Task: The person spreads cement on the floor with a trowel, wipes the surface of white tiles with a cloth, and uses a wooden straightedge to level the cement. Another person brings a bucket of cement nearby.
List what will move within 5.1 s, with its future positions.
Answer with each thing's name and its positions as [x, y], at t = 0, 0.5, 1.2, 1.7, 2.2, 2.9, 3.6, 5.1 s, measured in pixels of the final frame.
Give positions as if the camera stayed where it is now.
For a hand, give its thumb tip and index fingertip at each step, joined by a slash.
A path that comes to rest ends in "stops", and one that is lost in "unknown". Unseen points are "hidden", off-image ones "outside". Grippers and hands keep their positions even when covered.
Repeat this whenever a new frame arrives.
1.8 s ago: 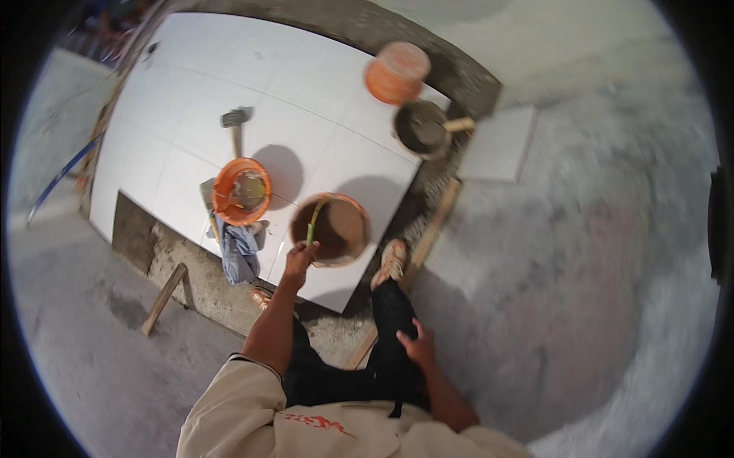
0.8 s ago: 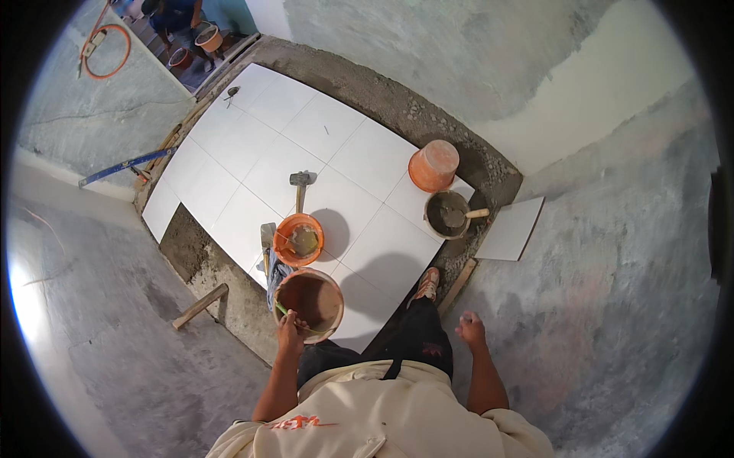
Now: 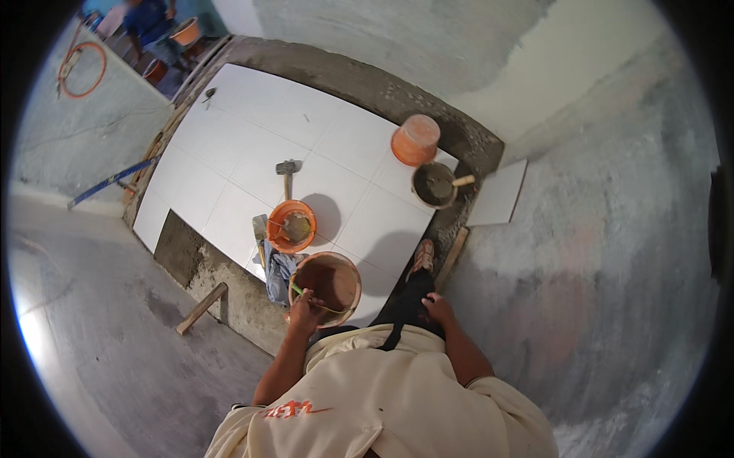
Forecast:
empty cement-stained orange bucket: [326, 289] [327, 286] [323, 285] [320, 287] [322, 288] [327, 288] [332, 271] [340, 151]
left hand: [305, 290]/[312, 292] [305, 289]/[309, 291] [309, 283]/[314, 286] [304, 287]/[309, 289] [305, 288]/[309, 291] [311, 289]/[312, 293] [313, 267]/[313, 270] [327, 214]/[326, 216]
right hand: [423, 300]/[429, 294] [422, 298]/[429, 294] [425, 295]/[430, 291] [423, 295]/[428, 291] [423, 297]/[428, 293] [425, 297]/[430, 294] [417, 300]/[422, 297] [428, 244]/[434, 237]

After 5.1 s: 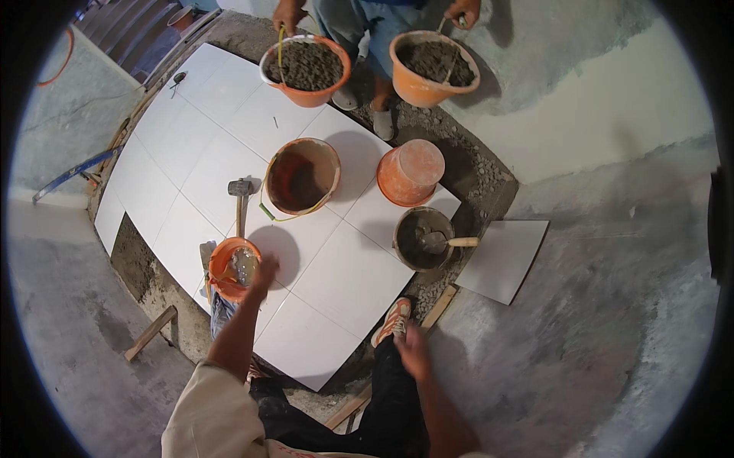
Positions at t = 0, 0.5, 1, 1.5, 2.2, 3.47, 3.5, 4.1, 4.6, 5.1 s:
orange cement bucket with white-patched rim: [306, 69] [329, 101] [361, 115] [342, 314] [195, 356] [184, 341] stops
trowel with wooden handle: [208, 261] [208, 261] [208, 261] [208, 261] [208, 261] [208, 261] [208, 261] [208, 261] [214, 267] [246, 275]
wooden straightedge: [151, 332] [151, 332] [151, 332] [151, 332] [151, 332] [151, 332] [151, 332] [151, 332] [146, 340] [149, 372]
blue-grey cloth: [224, 314] [224, 314] [224, 314] [224, 314] [224, 314] [224, 314] [224, 314] [224, 314] [227, 306] [272, 321]
left hand: [277, 263]/[278, 263] [292, 422]/[279, 413] [297, 420]/[287, 414] [290, 420]/[281, 416] [234, 421]/[226, 415] [224, 430]/[221, 423] [223, 430]/[220, 423] [167, 363]/[174, 366] [138, 341]/[145, 344] [144, 375]/[151, 376]
right hand: [398, 337]/[408, 325] [300, 67]/[318, 62] [347, 83]/[351, 88] [323, 310]/[332, 310] [186, 376]/[195, 376] [149, 346]/[154, 346] [149, 343]/[153, 342] [227, 323]/[223, 319] [218, 292]/[231, 286] [259, 300]/[270, 291]

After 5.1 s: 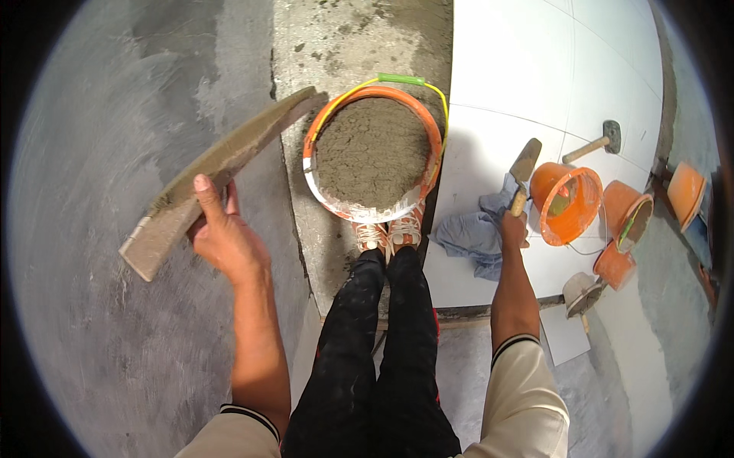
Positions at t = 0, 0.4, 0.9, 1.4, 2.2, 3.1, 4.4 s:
orange cement bucket with white-patched rim: [373, 153] [373, 153] [373, 153] [380, 154] outside [367, 4] [367, 4]
trowel with wooden handle: [523, 174] [539, 177] [486, 212] [517, 251] [504, 64] outside outside
wooden straightedge: [218, 169] [247, 172] [253, 172] stops
left hand: [198, 180]/[207, 174] [242, 171]/[248, 173] [371, 131]/[338, 106] [406, 208]/[389, 198] outside [408, 209]/[371, 185] [555, 145]/[524, 151]
right hand: [507, 212]/[519, 214] [511, 227]/[516, 222] [463, 270]/[470, 267] [481, 291]/[487, 285] [524, 136]/[531, 127] [399, 26]/[412, 32] outside

